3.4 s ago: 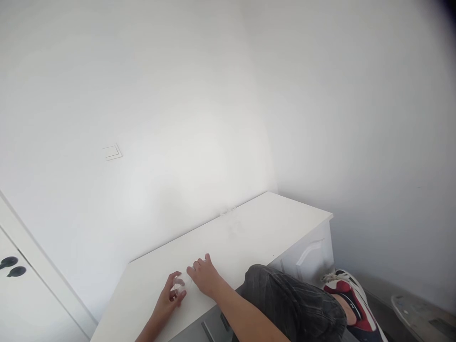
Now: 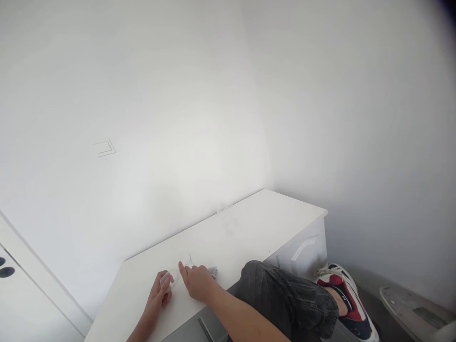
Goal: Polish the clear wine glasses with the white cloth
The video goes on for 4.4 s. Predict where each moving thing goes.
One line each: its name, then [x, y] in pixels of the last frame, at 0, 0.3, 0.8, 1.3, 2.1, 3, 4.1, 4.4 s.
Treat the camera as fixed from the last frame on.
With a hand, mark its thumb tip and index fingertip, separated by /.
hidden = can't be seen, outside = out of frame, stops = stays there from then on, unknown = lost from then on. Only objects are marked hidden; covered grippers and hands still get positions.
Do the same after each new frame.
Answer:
clear wine glass: [175, 274] [183, 267] [227, 225] [245, 222] [241, 224] [241, 228] [240, 224] [239, 223]
left hand: [171, 276]/[173, 278] [175, 280]/[177, 276] [182, 283]/[180, 290] [179, 283]/[178, 288] stops
right hand: [189, 283]/[180, 266] [195, 269]/[192, 263] [224, 229]/[225, 231] [242, 227]/[245, 227] [240, 230]/[242, 232] [248, 245]/[246, 242] [245, 243]/[244, 239] [244, 244]/[238, 237]

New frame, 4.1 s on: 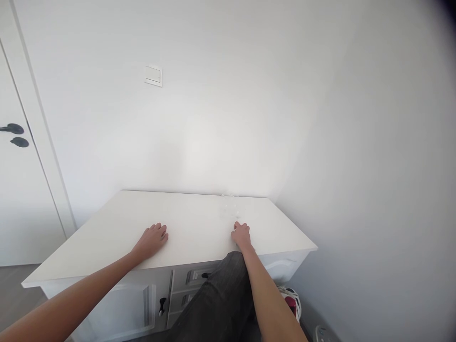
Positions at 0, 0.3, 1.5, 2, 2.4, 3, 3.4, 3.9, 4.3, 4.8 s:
clear wine glass: [238, 215] [238, 214] [238, 212] [239, 212] [237, 214] [199, 214] [160, 217] stops
clear wine glass: hidden hidden [225, 208] [225, 207] [217, 213] [140, 223] [125, 226] stops
clear wine glass: hidden hidden [226, 198] [226, 198] [218, 202] [143, 210] [131, 212] stops
clear wine glass: hidden hidden [234, 202] [234, 202] [234, 204] [197, 209] [151, 212] [146, 213] stops
left hand: [166, 234]/[163, 238] [166, 231]/[163, 238] [221, 220]/[222, 212] [224, 217]/[224, 213] [215, 223]/[217, 218] [138, 239]/[148, 227] [125, 242]/[137, 231] [126, 241]/[137, 230] [125, 241]/[136, 228] [126, 241]/[137, 233]
right hand: [236, 232]/[235, 229] [234, 233]/[231, 224] [228, 224]/[230, 217] [228, 223]/[231, 216] [226, 225]/[229, 218] [190, 231]/[191, 220] [147, 243]/[146, 229] [161, 247]/[157, 233] [216, 226]/[215, 219] [226, 212]/[231, 207]

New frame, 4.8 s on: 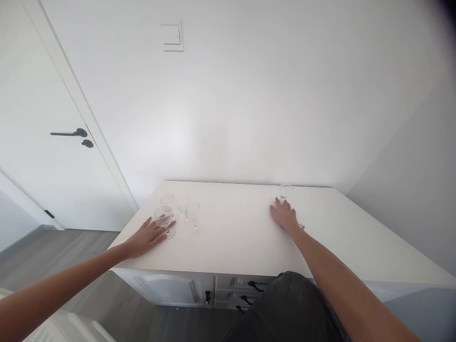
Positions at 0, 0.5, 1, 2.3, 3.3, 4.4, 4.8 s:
white cloth: [301, 227] [301, 227] [301, 227] [301, 227] [301, 227] [229, 243] [248, 227]
clear wine glass: [285, 194] [242, 203] [212, 226] [177, 223] stops
left hand: [166, 235]/[176, 226] [165, 236]/[174, 221] [164, 236]/[173, 222] [165, 238]/[173, 223] [134, 242]/[137, 241] [184, 234]/[177, 227] [187, 229]/[178, 224]
right hand: [273, 206]/[279, 199] [236, 223]/[235, 211] [206, 251]/[207, 234] [173, 251]/[176, 232] [218, 237]/[214, 236] [236, 231]/[239, 229] [261, 217]/[262, 220]

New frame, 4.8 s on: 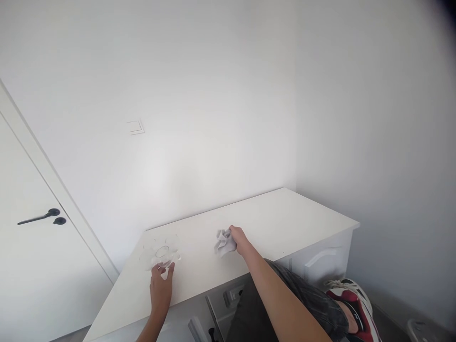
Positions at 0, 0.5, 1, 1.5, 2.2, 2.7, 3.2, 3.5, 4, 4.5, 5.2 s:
white cloth: [224, 242] [221, 233] [218, 225] [219, 241] [221, 238] stops
clear wine glass: [163, 259] [186, 252] [213, 239] stops
left hand: [172, 263]/[164, 263] [188, 262]/[188, 258] [210, 246]/[211, 248] [211, 249]/[214, 248] [212, 249]/[212, 245] [210, 248]/[211, 254] [209, 247]/[212, 247] [210, 247]/[212, 252] [212, 248]/[215, 246] stops

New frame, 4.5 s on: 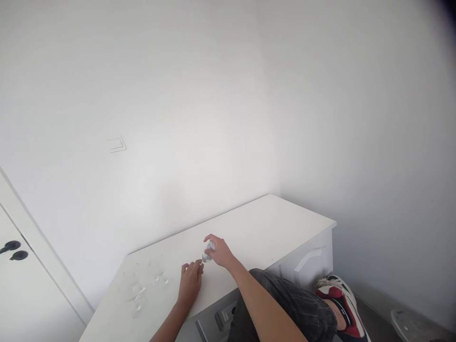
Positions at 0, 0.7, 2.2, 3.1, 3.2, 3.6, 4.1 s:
white cloth: [209, 251] [208, 253] [208, 255] [209, 250] [208, 253] [210, 249] [214, 242]
right hand: [208, 251]/[205, 243] [206, 256]/[204, 247] [208, 264]/[204, 251] [206, 258]/[206, 247] [206, 260]/[204, 249] [207, 257]/[208, 247] [210, 242]/[212, 239]

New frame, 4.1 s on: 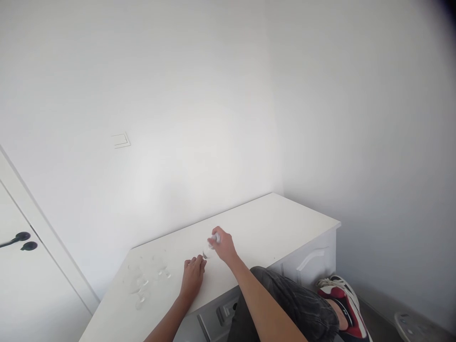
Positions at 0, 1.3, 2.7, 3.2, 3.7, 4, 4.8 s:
white cloth: [215, 238] [210, 248] [216, 259] [214, 260] [214, 258] [208, 262] [212, 253]
clear wine glass: [208, 251] [207, 256] [210, 260] [210, 262] [210, 259] [207, 262] [207, 256]
right hand: [212, 239]/[214, 236] [214, 245]/[210, 244] [219, 256]/[212, 257] [219, 259]/[206, 258] [219, 258]/[208, 256] [218, 258]/[206, 263] [210, 246]/[207, 246]

